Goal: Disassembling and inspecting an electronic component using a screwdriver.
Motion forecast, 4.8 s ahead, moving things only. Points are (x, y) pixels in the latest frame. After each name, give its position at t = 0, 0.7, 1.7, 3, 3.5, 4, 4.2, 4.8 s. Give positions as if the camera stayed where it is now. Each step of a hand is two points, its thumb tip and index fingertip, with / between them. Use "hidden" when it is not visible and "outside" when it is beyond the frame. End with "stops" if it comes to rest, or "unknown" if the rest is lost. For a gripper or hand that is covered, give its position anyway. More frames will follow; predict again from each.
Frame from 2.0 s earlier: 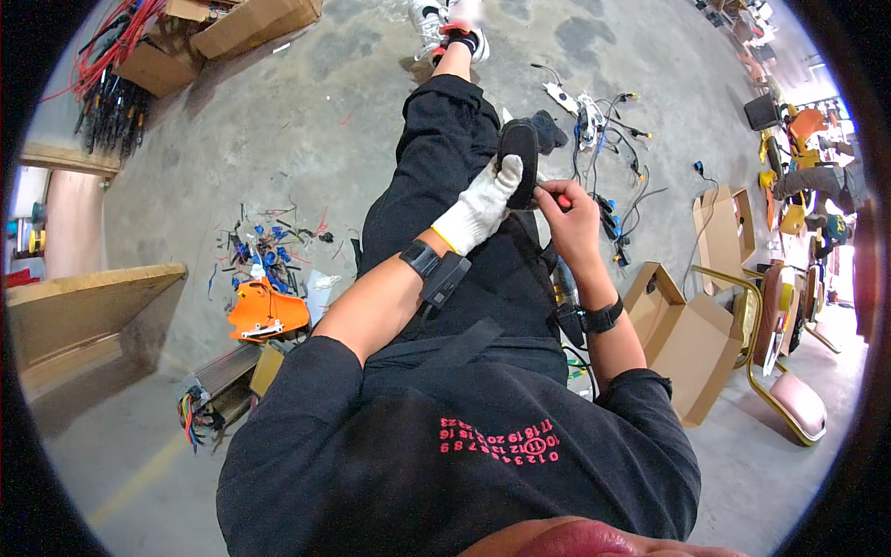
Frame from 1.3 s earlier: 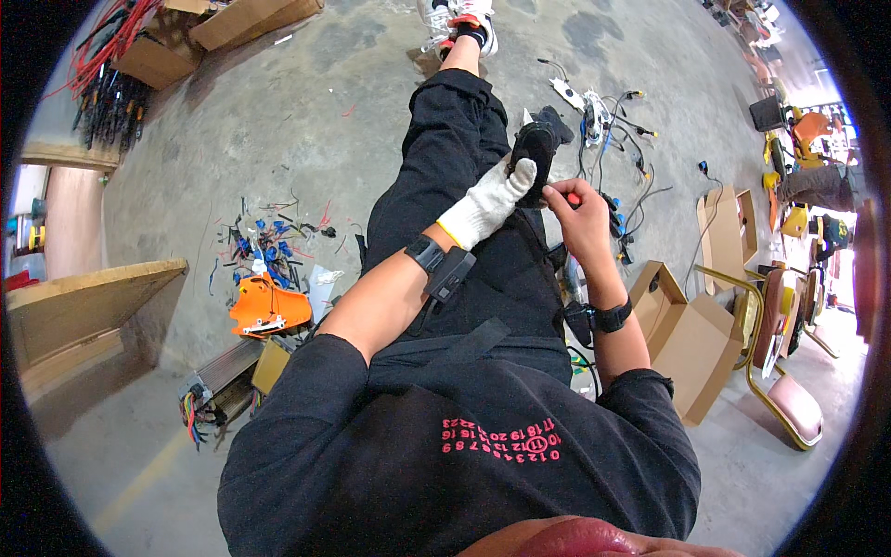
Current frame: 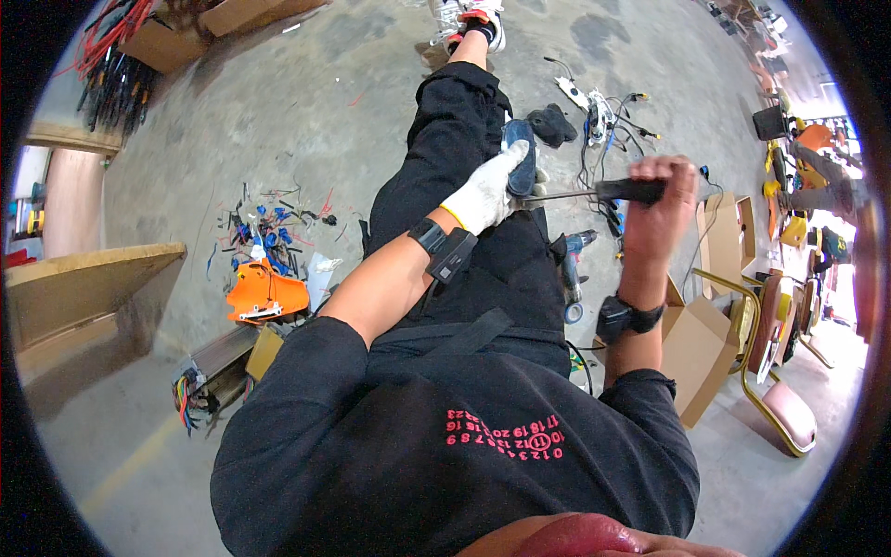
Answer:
black oval electronic display unit: (521, 159) (519, 159) (521, 171) (520, 171) (515, 174) (517, 176) stops
black and red screwdriver: (601, 192) (599, 168) (583, 178) (570, 179) stops
right hand: (682, 167)/(671, 170) (608, 152)/(662, 138) (613, 162)/(627, 143) (596, 154)/(604, 149) (601, 159)/(613, 157) (600, 151)/(614, 152) (599, 168)/(602, 127) (585, 168)/(590, 150)

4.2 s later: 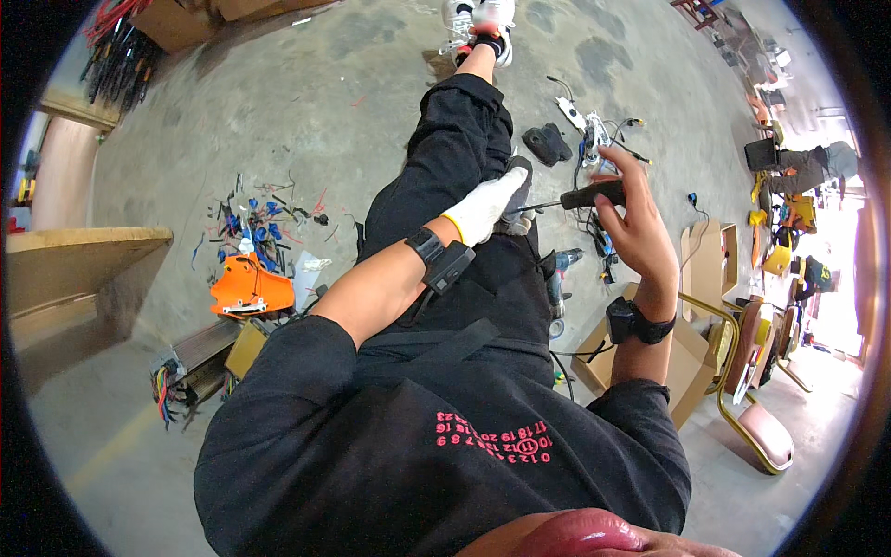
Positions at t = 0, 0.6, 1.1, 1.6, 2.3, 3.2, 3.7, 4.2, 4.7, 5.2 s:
right hand: (598, 192)/(604, 154) (585, 192)/(591, 174) (582, 202)/(583, 168) (591, 211)/(591, 177) (591, 210)/(589, 190) (591, 183)/(604, 186) (586, 212)/(591, 194) (584, 202)/(590, 175) (586, 188)/(601, 174) (578, 188)/(592, 186)

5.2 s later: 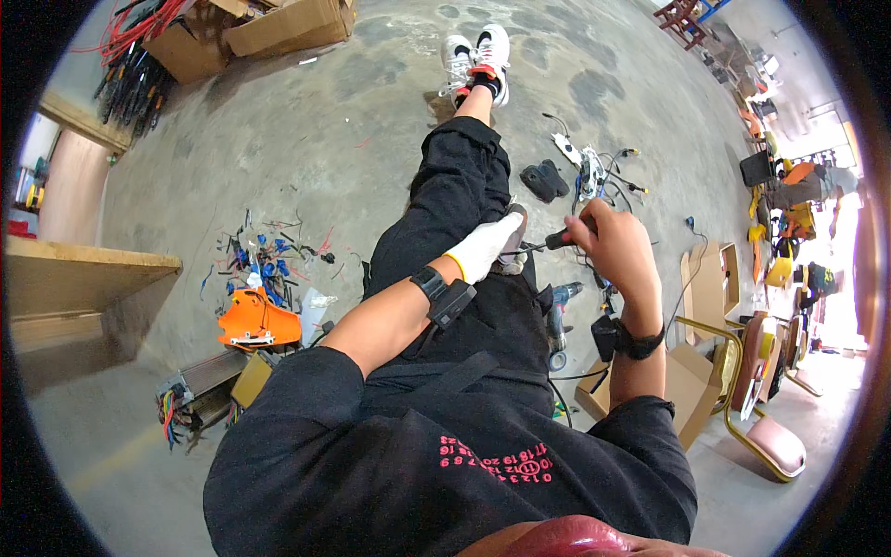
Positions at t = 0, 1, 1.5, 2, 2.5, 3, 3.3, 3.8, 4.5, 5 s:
right hand: (569, 224)/(583, 221) (578, 231)/(593, 215) (578, 223)/(593, 209) (577, 231)/(595, 213) (579, 235)/(597, 225) (567, 226)/(585, 220) (574, 229)/(591, 214) (572, 241)/(579, 222) (580, 239)/(591, 217) (572, 222)/(588, 222)

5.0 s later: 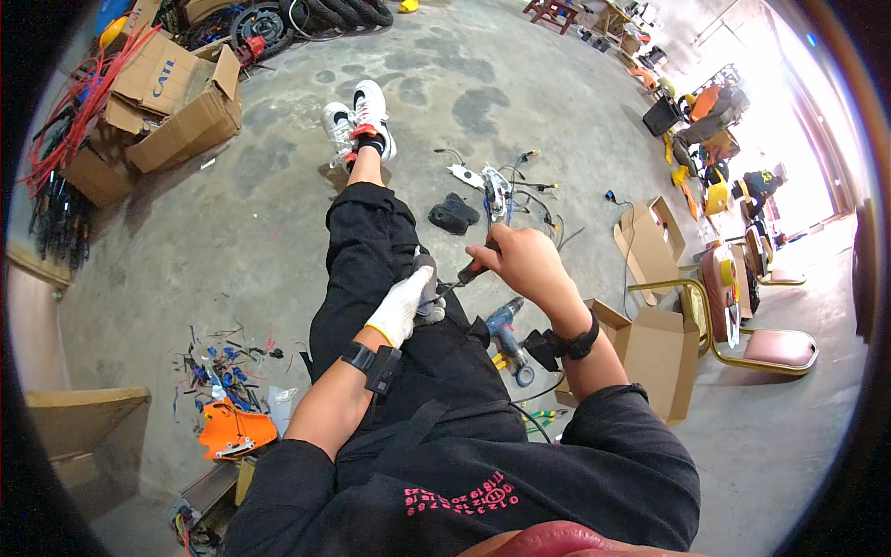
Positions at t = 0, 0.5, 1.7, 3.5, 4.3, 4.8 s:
black oval electronic display unit: (426, 281) (423, 275) (449, 171) (408, 125) (373, 137) (382, 138)
black and red screwdriver: (466, 276) (469, 282) (607, 248) (491, 116) (456, 110) (463, 116)
left hand: (425, 268)/(434, 282) (424, 261)/(437, 274) (481, 183)/(473, 192) (424, 118)/(417, 129) (373, 110)/(382, 138) (387, 108)/(386, 125)
right hand: (474, 255)/(491, 248) (488, 281)/(488, 255) (634, 267)/(692, 209) (513, 107)/(538, 93) (492, 62)/(491, 64) (504, 76)/(502, 92)

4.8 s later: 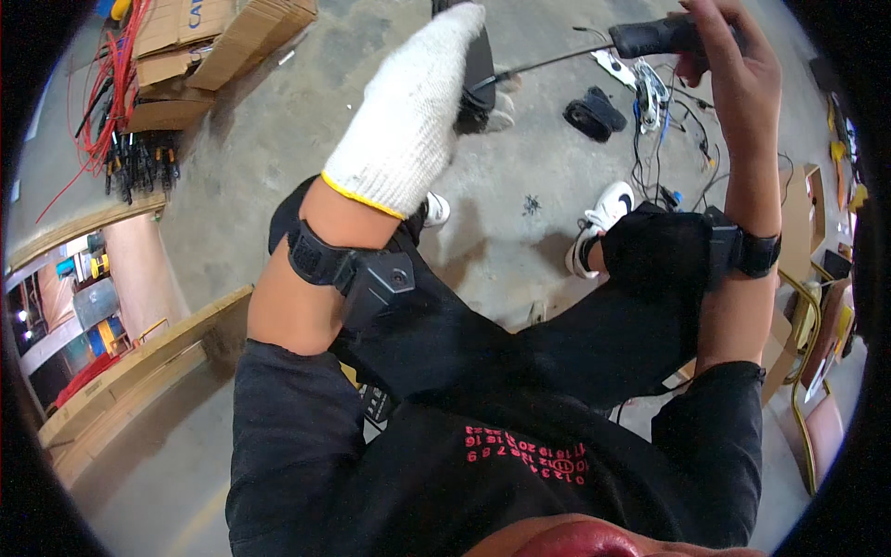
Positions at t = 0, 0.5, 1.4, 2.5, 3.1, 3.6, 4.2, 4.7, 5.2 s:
black oval electronic display unit: (472, 70) (470, 57) (466, 33) (465, 44) outside (416, 9) hidden hidden hidden
black and red screwdriver: (621, 42) (684, 52) (666, 51) (644, 62) (586, 49) (587, 56) (638, 40) hidden hidden
left hand: (473, 21)/(480, 41) (493, 3)/(471, 17) outside/(491, 23) (465, 9)/(482, 33) outside/(447, 26) outside/(451, 22) outside outside (332, 40)/(367, 58)
right hand: outside/(693, 19) (674, 36)/outside (762, 56)/(751, 57) (743, 62)/(726, 46) (645, 77)/(654, 32) (659, 37)/(640, 75) (676, 42)/(668, 47) (592, 146)/(588, 156) (533, 209)/(535, 216)

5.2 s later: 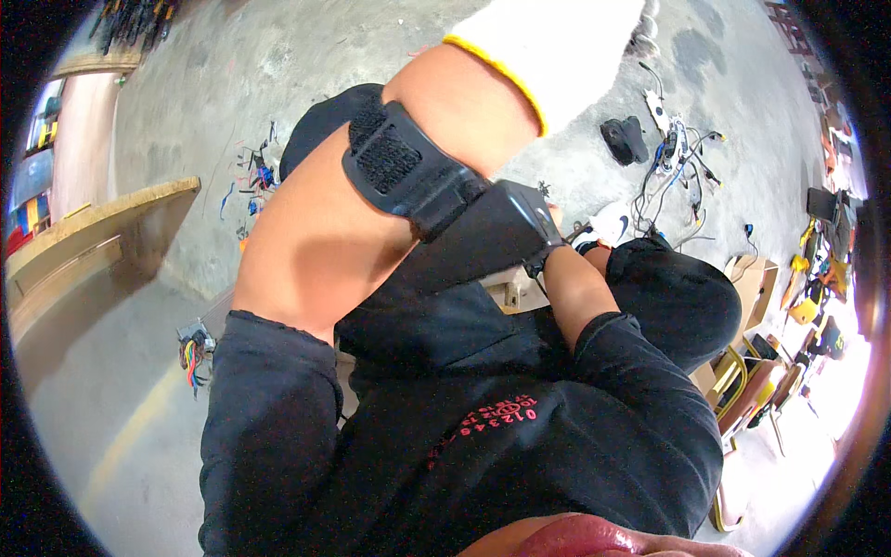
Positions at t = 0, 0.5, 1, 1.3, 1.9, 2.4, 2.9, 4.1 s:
black oval electronic display unit: hidden outside outside (755, 25) (778, 69) (788, 95) (801, 122) (792, 137)
black and red screwdriver: hidden hidden hidden (665, 121) (787, 159) (802, 165) (806, 187) (789, 196)
left hand: outside/(666, 8) outside outside unknown
right hand: (531, 196)/(530, 204) (527, 201)/(530, 204) (546, 181)/(551, 182) (705, 77)/(694, 77) (795, 116)/(784, 110) (801, 121)/(799, 116) (807, 140)/(805, 134) (799, 147)/(785, 144)

